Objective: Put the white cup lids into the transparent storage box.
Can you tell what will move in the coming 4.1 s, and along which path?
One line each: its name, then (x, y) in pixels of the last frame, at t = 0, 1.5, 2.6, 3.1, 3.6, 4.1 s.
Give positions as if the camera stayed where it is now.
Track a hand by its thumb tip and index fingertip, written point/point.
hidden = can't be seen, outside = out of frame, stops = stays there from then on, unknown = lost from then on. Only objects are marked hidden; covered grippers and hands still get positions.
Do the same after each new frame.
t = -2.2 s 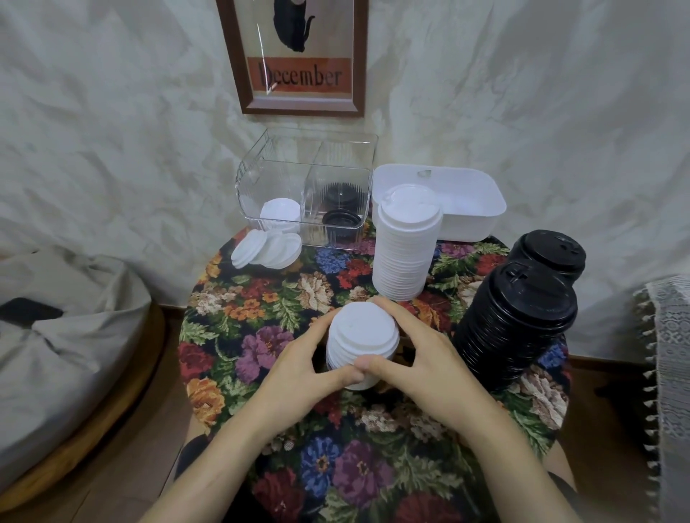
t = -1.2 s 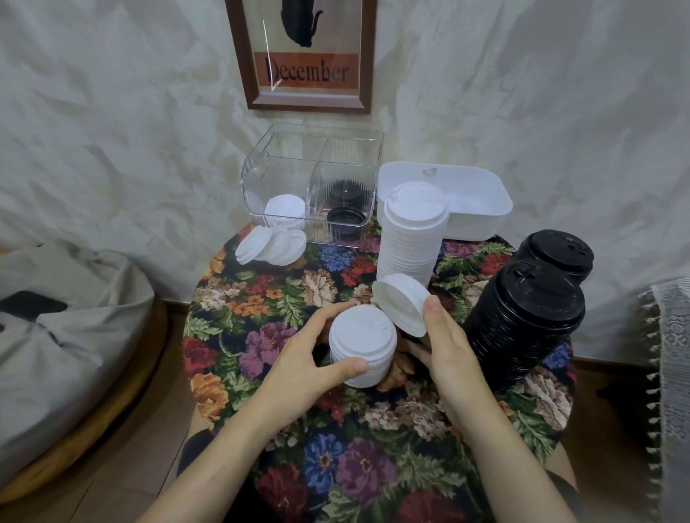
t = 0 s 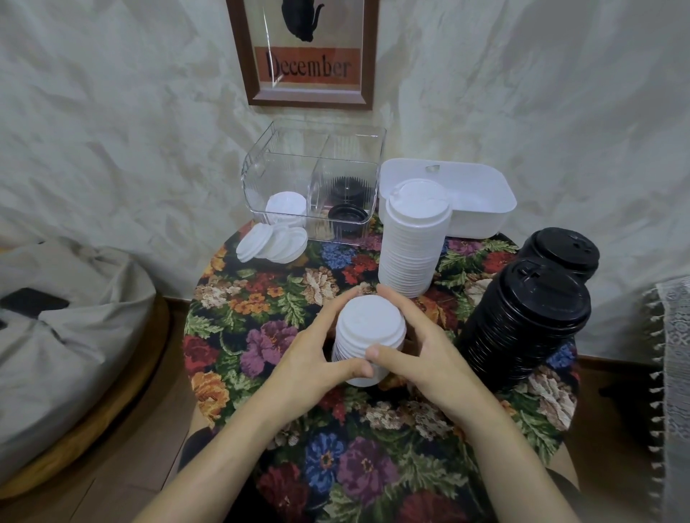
white cup lid: (254, 242) (254, 242) (254, 242) (278, 248) (306, 277) (287, 283)
white cup lid: (291, 246) (291, 246) (291, 246) (309, 263) (339, 302) (345, 297)
white cup lid: (277, 242) (277, 242) (277, 242) (298, 251) (330, 287) (330, 287)
left hand: (383, 367)/(363, 288) (382, 355)/(369, 301) (294, 278)/(295, 255) (278, 261)/(270, 240) (296, 294)/(295, 272) (266, 303)/(269, 280)
right hand: (363, 349)/(373, 284) (380, 326)/(370, 301) (358, 367)/(375, 300) stops

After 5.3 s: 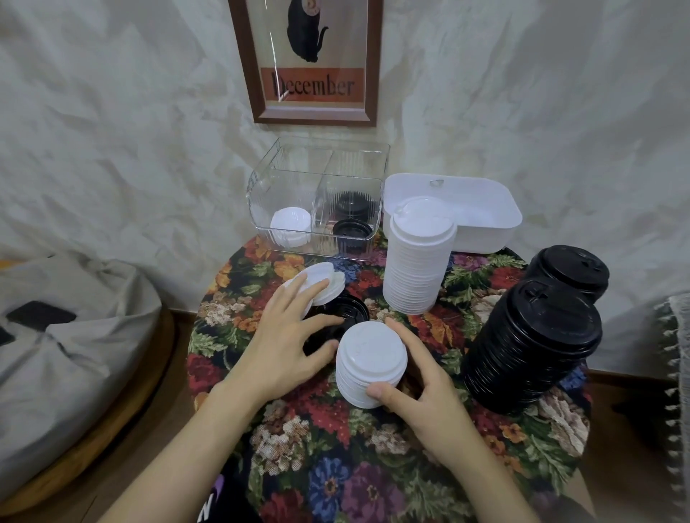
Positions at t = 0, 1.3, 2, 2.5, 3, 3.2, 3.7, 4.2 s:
short stack of white cup lids: (370, 367) (379, 380) stops
white cup lid: (308, 280) (304, 305) stops
white cup lid: (329, 286) hidden (314, 274) stops
black cup lid: (339, 320) (358, 291) (482, 283) (567, 291) (565, 314) (562, 308) (560, 307) (560, 315)
left hand: (337, 337)/(342, 319) (353, 300)/(348, 257) (460, 278)/(465, 253) (545, 281)/(557, 249) (549, 314)/(549, 269) (538, 312)/(536, 267) (555, 328)/(535, 265) (547, 339)/(533, 270)
right hand: (362, 385)/(384, 318) (386, 402)/(409, 334) (539, 426)/(533, 391) (580, 381)/(630, 308) (577, 341)/(596, 283) (574, 327)/(586, 278) (576, 318)/(576, 279) (565, 347)/(581, 291)

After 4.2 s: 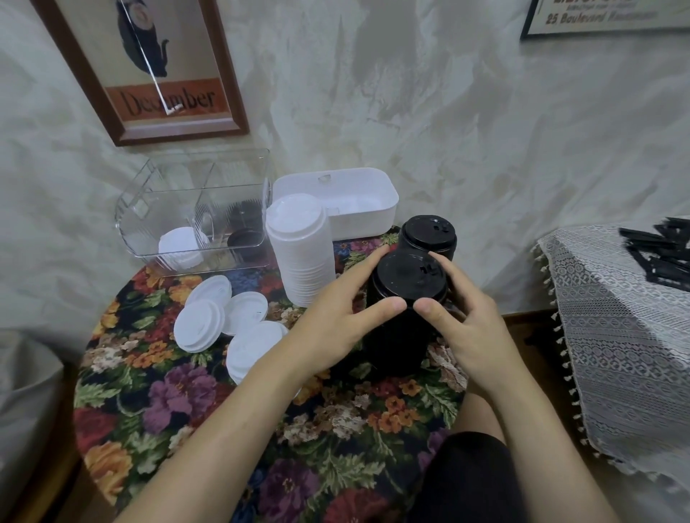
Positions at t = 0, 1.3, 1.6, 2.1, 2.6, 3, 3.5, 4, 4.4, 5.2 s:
short stack of white cup lids: (253, 352) (253, 352) (253, 352) (253, 352) (260, 355) (265, 351) (271, 344) (271, 344) (272, 344) (271, 350)
white cup lid: (265, 345) (265, 345) (265, 345) (265, 345) (260, 334) (264, 330) (272, 327) (272, 327) (272, 327) hidden
white cup lid: (246, 312) (246, 312) (246, 312) (246, 312) (246, 312) (246, 312) (242, 310) (238, 300) (216, 287) (269, 312)
left hand: (402, 299)/(388, 242) (330, 336)/(319, 288) (274, 383)/(262, 327) (254, 400)/(236, 336) (270, 386)/(227, 310) (275, 383)/(231, 306) (234, 350)/(241, 312) (227, 315)/(228, 314) (216, 297)/(216, 299) (251, 310)/(258, 290)
right hand: (415, 302)/(422, 252) (408, 390)/(421, 370) (317, 413)/(320, 364) (277, 387)/(282, 309) (264, 372)/(270, 311) (253, 375)/(276, 296) (268, 365)/(282, 300) (270, 365)/(285, 299) stops

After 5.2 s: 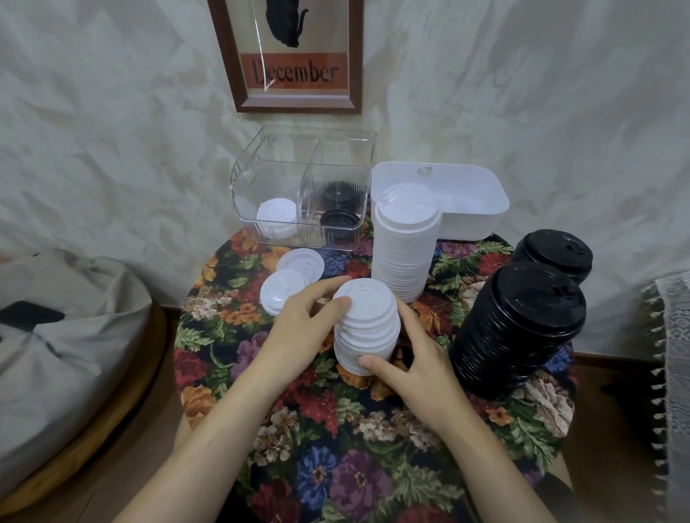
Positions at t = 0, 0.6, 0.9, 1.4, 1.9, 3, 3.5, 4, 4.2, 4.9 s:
white cup lid: (282, 291) (282, 291) (282, 291) (282, 291) (282, 291) (363, 302) (367, 311) (367, 312) (368, 314) (370, 318)
white cup lid: (364, 301) (370, 312) (367, 314) (367, 317) (365, 318) hidden hidden hidden hidden hidden
left hand: (350, 295)/(358, 276) (360, 311)/(360, 282) (355, 313)/(358, 285) (361, 330)/(359, 285) (358, 335)/(357, 289) (363, 323)/(360, 282) (364, 341)/(367, 296) (362, 334)/(356, 282) (365, 337)/(356, 282) (369, 337)/(360, 284)
right hand: (359, 354)/(385, 288) (361, 356)/(395, 285) (372, 335)/(384, 287) (369, 334)/(380, 287) (364, 340)/(376, 290) (364, 343)/(379, 289) (373, 330)/(383, 284) (371, 338)/(379, 292) stops

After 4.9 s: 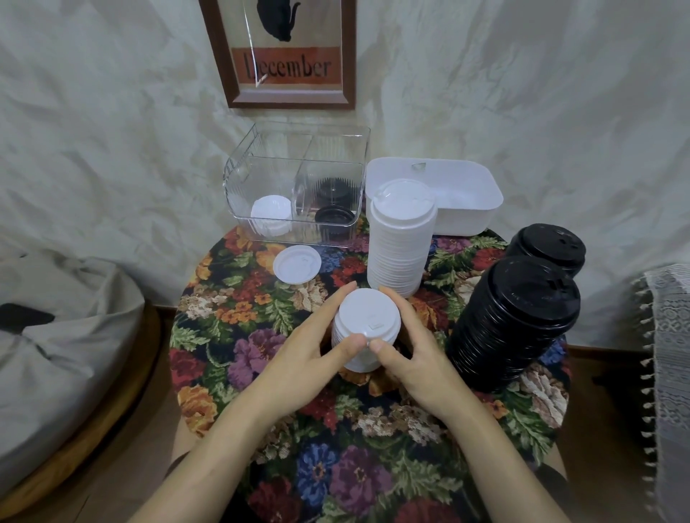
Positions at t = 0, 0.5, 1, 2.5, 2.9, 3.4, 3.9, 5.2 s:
white cup lid: (296, 264) (296, 264) (296, 264) (358, 295) (360, 305) (366, 309) stops
left hand: (367, 333)/(357, 280) (367, 332)/(355, 277) (367, 332)/(357, 280) (341, 281)/(355, 266) (348, 281)/(363, 271) (365, 283)/(370, 281) (365, 293)/(372, 280) (367, 319)/(364, 276)
right hand: (368, 338)/(377, 289) (366, 333)/(378, 283) (366, 337)/(377, 285) (365, 339)/(377, 284) (365, 339)/(376, 284) (362, 344)/(392, 273) (365, 337)/(382, 283) (367, 334)/(381, 280)

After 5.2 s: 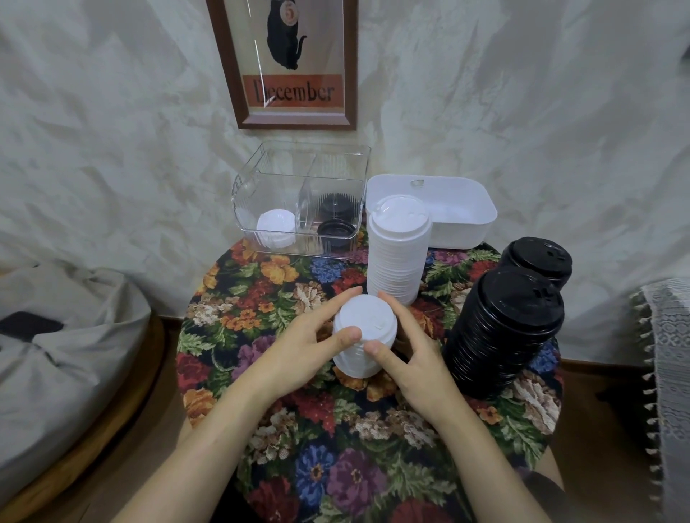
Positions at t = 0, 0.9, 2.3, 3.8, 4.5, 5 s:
black cup lid: (336, 232) (345, 228) (331, 248) (366, 259) (556, 177) (560, 239)
left hand: (364, 325)/(363, 285) (342, 218)/(349, 214) (334, 264)/(335, 259) (348, 246)/(351, 226) (533, 196)/(538, 157) (534, 243)/(538, 225)
right hand: (364, 339)/(378, 289) (363, 342)/(378, 292) (363, 336)/(379, 285) (375, 308)/(412, 230) (561, 203)/(564, 161) (557, 260)/(559, 230)

